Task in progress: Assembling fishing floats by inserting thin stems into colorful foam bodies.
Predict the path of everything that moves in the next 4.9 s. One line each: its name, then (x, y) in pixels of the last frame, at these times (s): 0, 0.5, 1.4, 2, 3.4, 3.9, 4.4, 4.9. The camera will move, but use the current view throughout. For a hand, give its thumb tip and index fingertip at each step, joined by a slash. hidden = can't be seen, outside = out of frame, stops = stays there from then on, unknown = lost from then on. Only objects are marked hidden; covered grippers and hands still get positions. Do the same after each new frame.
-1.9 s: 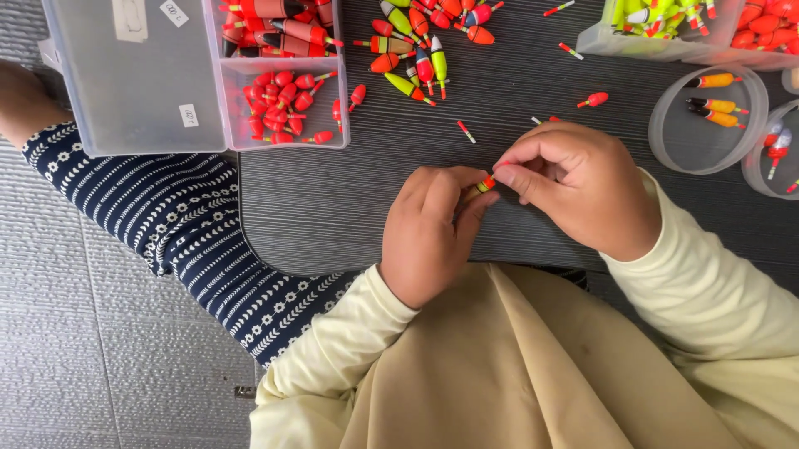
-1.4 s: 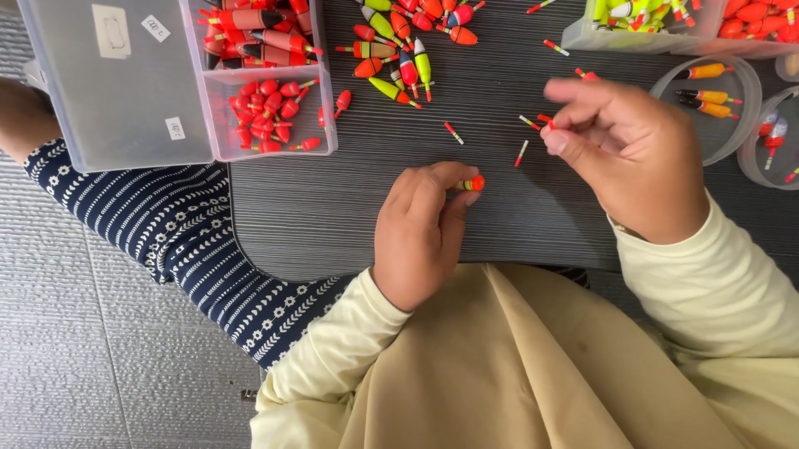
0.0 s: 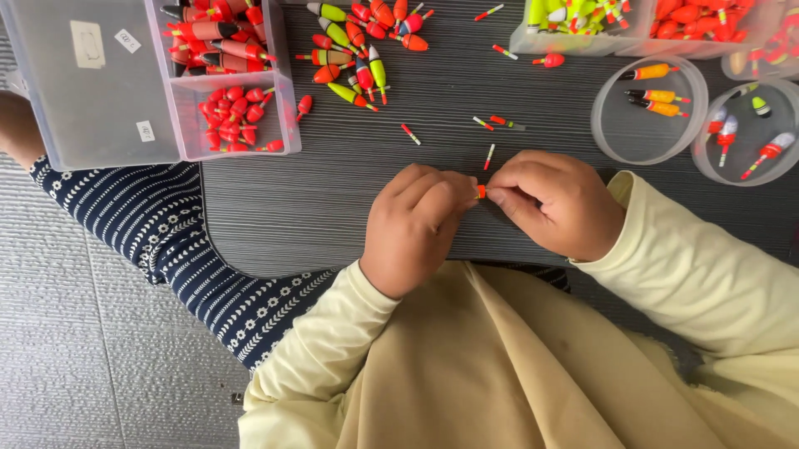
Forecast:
tan float with orange tip: (476, 192) (483, 161) (532, 121) hidden hidden hidden hidden hidden
red and navy float: (365, 75) (365, 75) (365, 75) hidden (545, 181) (538, 175) stops
left hand: (476, 184)/(472, 193) (488, 165)/(481, 153) (490, 162)/(465, 118) (383, 73)/(358, 63) (508, 169)/(508, 159) (501, 163)/(501, 157) (492, 166)/(499, 154) (499, 169)/(504, 155)
right hand: (494, 184)/(490, 188) (509, 153)/(503, 164) (550, 129)/(561, 110) outside (520, 172)/(532, 142) (517, 178)/(525, 133) (536, 159)/(555, 131) (526, 160)/(536, 149)

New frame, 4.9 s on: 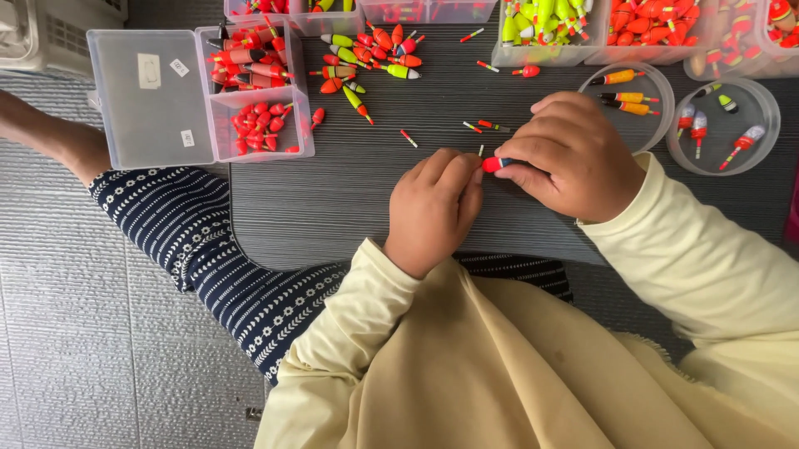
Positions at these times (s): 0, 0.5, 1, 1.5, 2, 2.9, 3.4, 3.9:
yellow float with white tip: (399, 71) (399, 71) (399, 71) (506, 153) (511, 146) (503, 145) (503, 147) (510, 129)
left hand: (476, 173)/(477, 160) (353, 84)/(348, 91) (373, 79)/(377, 69) (499, 165)/(495, 146) (488, 151)/(489, 144) (478, 154)/(476, 147) (479, 153)/(479, 145) (482, 132)/(482, 127)
right hand: (500, 166)/(505, 153) (497, 171)/(498, 138) (496, 167)/(497, 143) (500, 151)/(502, 138) (505, 148)/(514, 131) (505, 151)/(509, 129) (503, 153)/(511, 137) (530, 142)/(529, 91)

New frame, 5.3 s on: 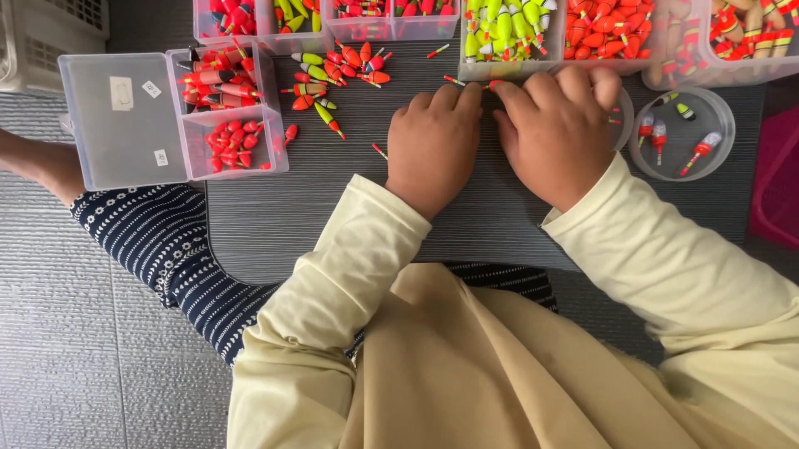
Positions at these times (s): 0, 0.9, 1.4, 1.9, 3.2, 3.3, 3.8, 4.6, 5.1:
small red float: (493, 85) (502, 114) (502, 116) (503, 117) hidden hidden hidden hidden hidden
small red float: (291, 132) (291, 132) (291, 132) (291, 132) hidden hidden hidden (472, 149) (476, 151)
left hand: (469, 111)/(469, 88) (488, 121)/(489, 108) (486, 123)/(487, 109) (487, 123)/(486, 112) (284, 138)/(277, 120) (292, 140)/(289, 123) (341, 150)/(333, 122) (464, 151)/(464, 149) (461, 160)/(463, 147)
right hand: (500, 107)/(500, 81) (491, 114)/(509, 108) (494, 121)/(506, 103) (500, 119)/(509, 104) (486, 136)/(495, 124) (491, 137)/(499, 128) (486, 144)/(496, 131) (473, 146)/(474, 137) (472, 154)/(479, 142)

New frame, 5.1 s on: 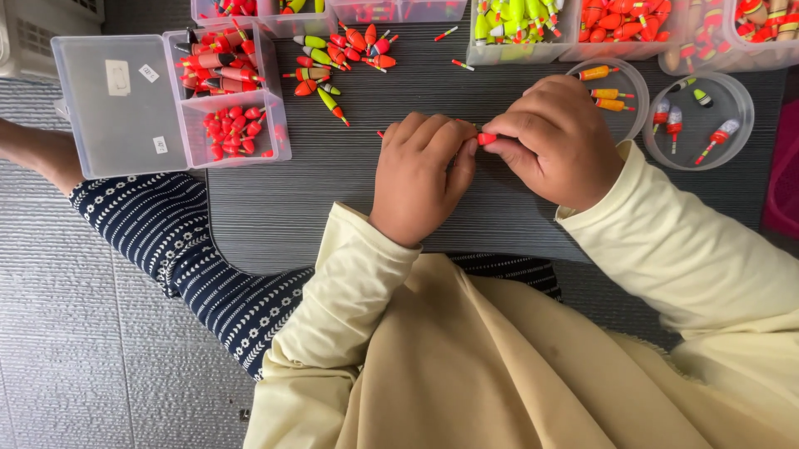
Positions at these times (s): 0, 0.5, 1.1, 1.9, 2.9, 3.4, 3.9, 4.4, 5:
small red float: (487, 138) (485, 139) (487, 146) (471, 149) hidden hidden hidden hidden hidden
slim yellow float with orange tip: (331, 104) (331, 104) (331, 104) (331, 104) (434, 133) (486, 149) stops
left hand: (472, 147)/(474, 133) (471, 146)/(470, 132) (479, 145)/(476, 139) (462, 153)/(457, 138) (418, 154)/(414, 135) (462, 154)/(464, 143) (454, 152)/(458, 149) stops
right hand: (482, 141)/(490, 129) (479, 150)/(489, 131) (484, 151)/(489, 133) (490, 153)/(488, 123) (489, 160)/(486, 119) (483, 150)/(483, 133) stops

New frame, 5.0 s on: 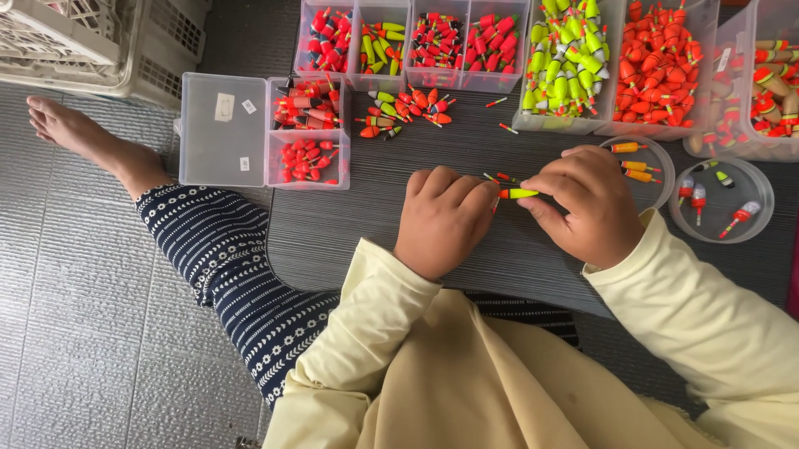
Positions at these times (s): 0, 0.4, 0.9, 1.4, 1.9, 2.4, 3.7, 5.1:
orange oval float: (442, 118) (442, 118) (442, 118) (484, 155) (528, 193) (527, 189) (533, 192) hidden
red float with dark band: hidden hidden (440, 106) (440, 106) (440, 106) (440, 106) (440, 106) (524, 171)
left hand: (491, 192)/(495, 190) (492, 192)/(495, 191) (368, 68)/(363, 67) (441, 113)/(444, 122) (510, 190)/(511, 184) (513, 190)/(508, 184) (514, 192)/(505, 187) (520, 167)/(525, 156)
right hand: (520, 199)/(522, 182) (521, 198)/(522, 182) (523, 201)/(530, 176) (525, 200)/(525, 174) (522, 196)/(522, 180) (518, 196)/(527, 168) (525, 195)/(531, 183) (528, 179)/(529, 156)

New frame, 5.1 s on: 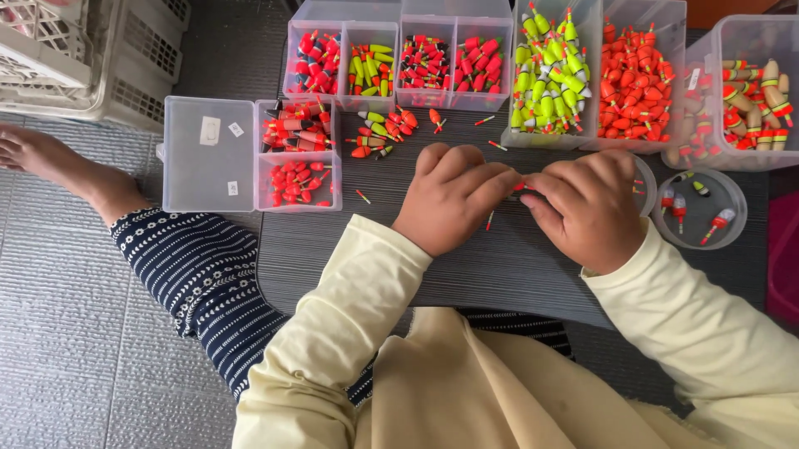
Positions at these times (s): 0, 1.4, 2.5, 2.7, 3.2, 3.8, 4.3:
small yellow and black float: (385, 151) (385, 151) (385, 151) (385, 151) (445, 178) (520, 210) hidden
left hand: (519, 184)/(521, 173) (519, 204)/(514, 177) (502, 192)/(502, 168) (354, 77)/(347, 57) (394, 146)/(388, 146) (518, 223)/(516, 206) (431, 188)/(429, 159)
right hand: (523, 195)/(523, 172) (536, 197)/(532, 190) (532, 200)/(530, 184) (531, 200)/(530, 178) (529, 197)/(529, 177) (523, 206)/(524, 196) (686, 195)/(707, 180)

